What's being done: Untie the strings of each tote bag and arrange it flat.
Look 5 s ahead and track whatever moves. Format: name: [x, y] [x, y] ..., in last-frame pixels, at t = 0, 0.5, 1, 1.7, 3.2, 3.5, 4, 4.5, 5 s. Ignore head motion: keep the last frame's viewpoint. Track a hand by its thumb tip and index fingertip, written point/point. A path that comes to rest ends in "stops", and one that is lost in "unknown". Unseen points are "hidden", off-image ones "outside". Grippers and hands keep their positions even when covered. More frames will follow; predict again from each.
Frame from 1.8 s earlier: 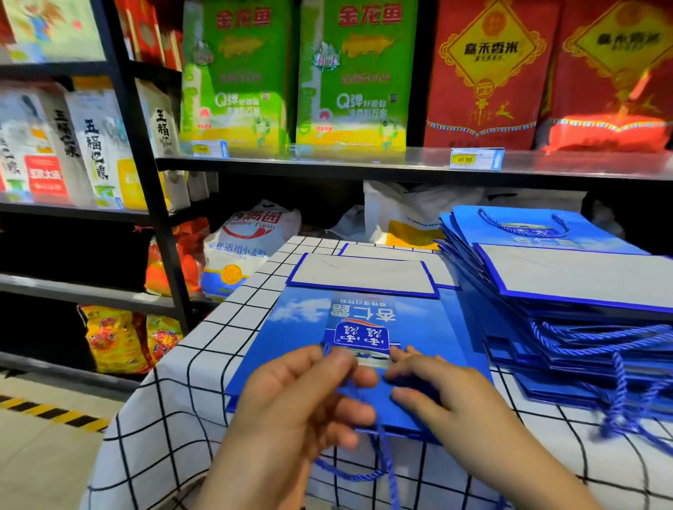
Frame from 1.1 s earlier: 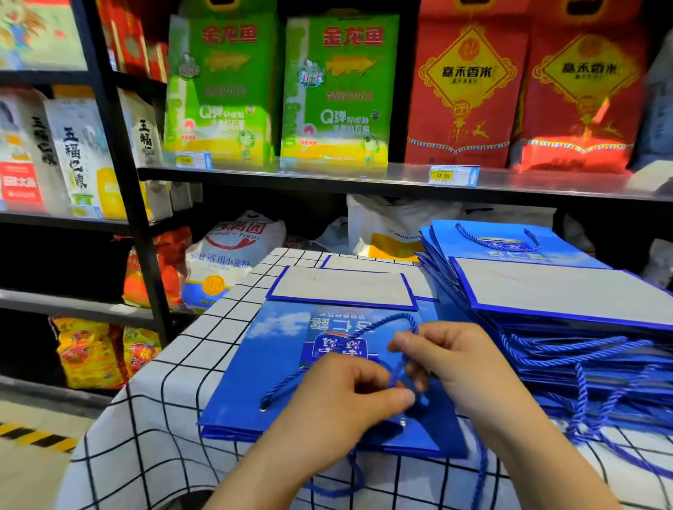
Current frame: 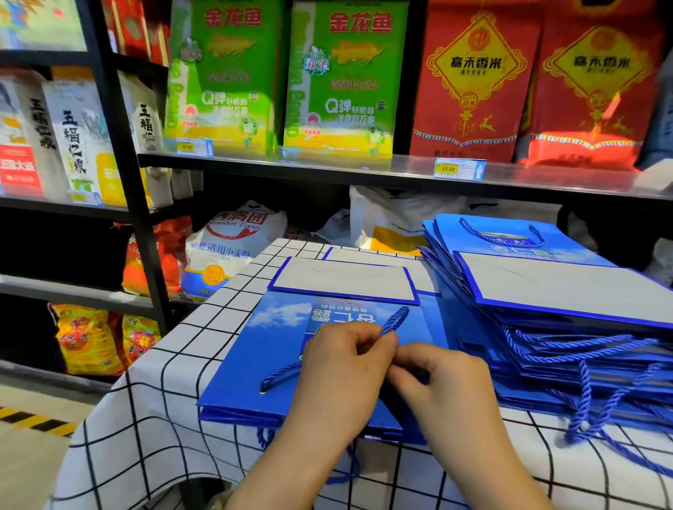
blue paper tote bag with rope handles: [334, 321] [337, 326] [336, 324] [332, 319] [341, 320] [337, 321] [323, 322] [309, 311] [345, 247]
left hand: [394, 329]/[395, 362] [402, 410]/[387, 357] [392, 414]/[367, 405] [377, 376]/[364, 378] [382, 428]/[363, 434] [400, 454]/[363, 395] [417, 448]/[376, 425] [395, 288]/[381, 317] [286, 251]/[296, 238]
right hand: [379, 363]/[367, 362] [401, 374]/[414, 395] [395, 369]/[406, 389] [403, 402]/[374, 357] [375, 376]/[366, 388] [380, 371]/[386, 370] [404, 348]/[406, 357] [381, 363]/[410, 281] [385, 349]/[378, 290]

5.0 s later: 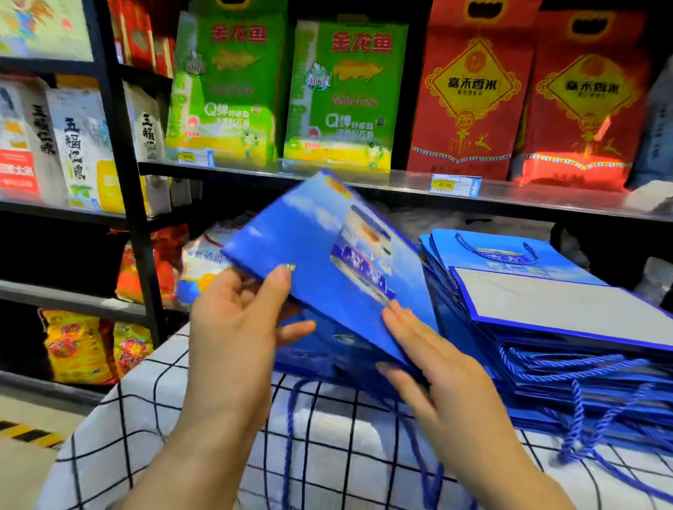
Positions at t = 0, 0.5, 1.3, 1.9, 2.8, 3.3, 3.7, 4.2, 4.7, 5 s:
blue paper tote bag with rope handles: [342, 263] [352, 317] [355, 320] [361, 327] [354, 308] [354, 314] [346, 312] [345, 312] [356, 315] [353, 316]
left hand: [284, 266]/[293, 254] [296, 348]/[266, 409] [451, 407]/[413, 434] [381, 293]/[390, 329] [284, 381]/[290, 339] [278, 366]/[282, 331] [279, 337]/[264, 340] [295, 337]/[279, 349] [286, 351]/[290, 336] [282, 370]/[260, 386]
right hand: [379, 365]/[373, 306] [417, 403]/[374, 354] [401, 352]/[396, 308] [385, 317]/[388, 343] [292, 343]/[295, 334] [274, 335]/[278, 335] [282, 336]/[282, 356] [297, 352]/[282, 364] [294, 353]/[276, 347] [282, 356]/[285, 359]

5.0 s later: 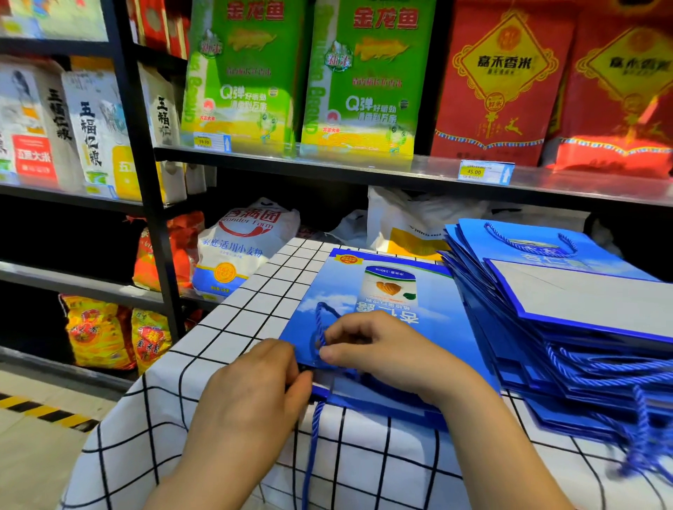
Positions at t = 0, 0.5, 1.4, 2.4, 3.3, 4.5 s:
blue paper tote bag with rope handles: [389, 310] [393, 316] [397, 317] [336, 246] [583, 186] [548, 294]
left hand: [312, 365]/[291, 383] [313, 356]/[314, 334] [304, 330]/[320, 323] [249, 212]/[243, 198] [509, 150]/[499, 113] [577, 316]/[543, 289]
right hand: [313, 351]/[317, 355] [308, 339]/[320, 360] [343, 415]/[363, 402] [403, 283]/[425, 250] outside [562, 302]/[555, 280]

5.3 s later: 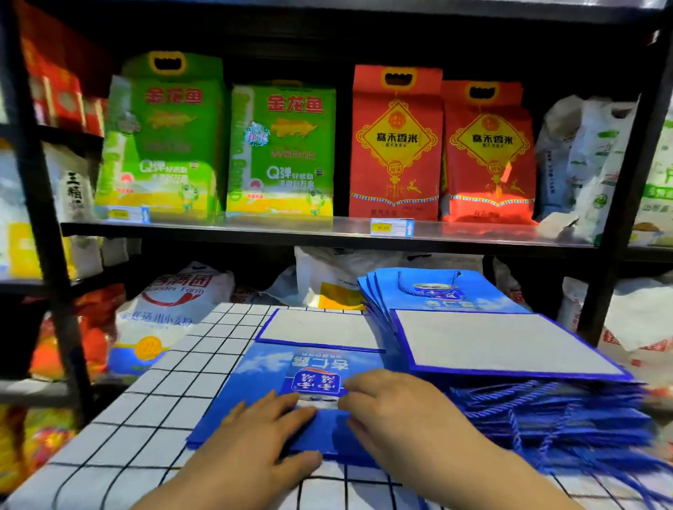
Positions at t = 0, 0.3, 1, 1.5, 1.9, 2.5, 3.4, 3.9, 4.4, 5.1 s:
blue paper tote bag with rope handles: [316, 370] [311, 378] [300, 394] [306, 397] [309, 396] [304, 390] stops
left hand: [331, 449]/[330, 394] [331, 467]/[319, 408] [339, 494]/[349, 473] [328, 391]/[324, 402] [304, 349]/[314, 362] [253, 386]/[241, 398] [195, 476]/[209, 455] [214, 436]/[197, 452] [209, 446]/[209, 443] [233, 409]/[216, 404]
right hand: [361, 454]/[361, 438] [340, 428]/[350, 410] [333, 416]/[336, 394] [328, 436]/[346, 459] [285, 407]/[304, 444] [220, 444]/[233, 458] [212, 446]/[210, 440] [232, 438]/[185, 412] [236, 437]/[179, 416] [218, 488]/[221, 454]

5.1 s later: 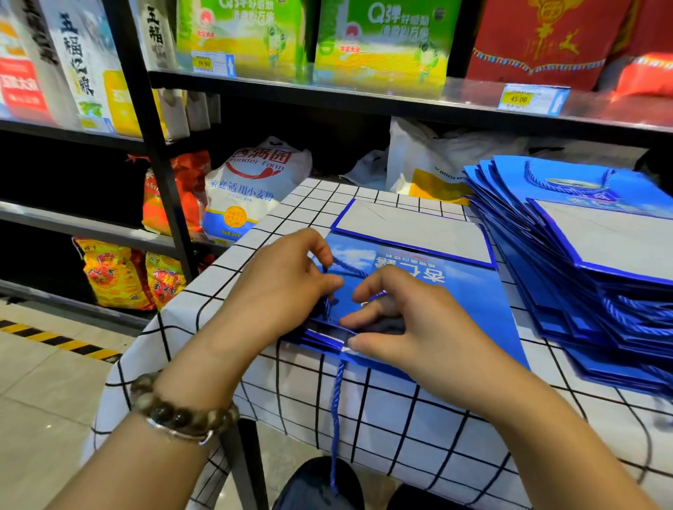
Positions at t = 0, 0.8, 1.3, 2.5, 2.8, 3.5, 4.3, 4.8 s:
blue paper tote bag with rope handles: [408, 273] [453, 175] [367, 252] [367, 277] [375, 271] [364, 266] stops
left hand: [344, 276]/[330, 268] [533, 339]/[449, 217] [377, 312]/[412, 255] [398, 242]/[422, 232] [401, 228]/[415, 205] [340, 274]/[347, 291] [350, 358]/[340, 311] unknown
right hand: [343, 342]/[350, 312] [465, 142]/[456, 208] [443, 273]/[439, 297] [413, 282]/[434, 317] [350, 306]/[402, 333] [342, 277]/[342, 274] [336, 310]/[354, 328] [315, 301]/[330, 317]

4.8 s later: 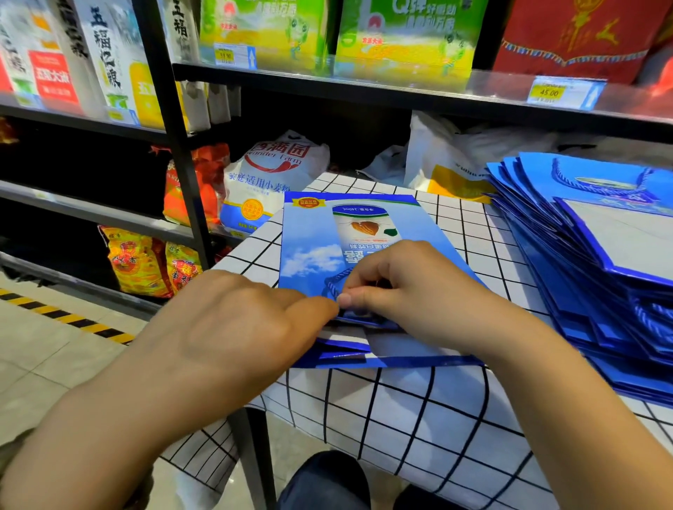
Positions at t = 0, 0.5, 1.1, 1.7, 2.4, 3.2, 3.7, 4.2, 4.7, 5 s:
blue paper tote bag with rope handles: [376, 263] [371, 264] [392, 268] [402, 269] [415, 270] [474, 16] outside outside [666, 228] [649, 248]
right hand: [328, 296]/[342, 312] [337, 312]/[320, 320] [354, 303]/[337, 308] [388, 343]/[376, 345] [409, 356]/[397, 337] [616, 109]/outside outside outside outside/[669, 208] [657, 254]/[644, 227]

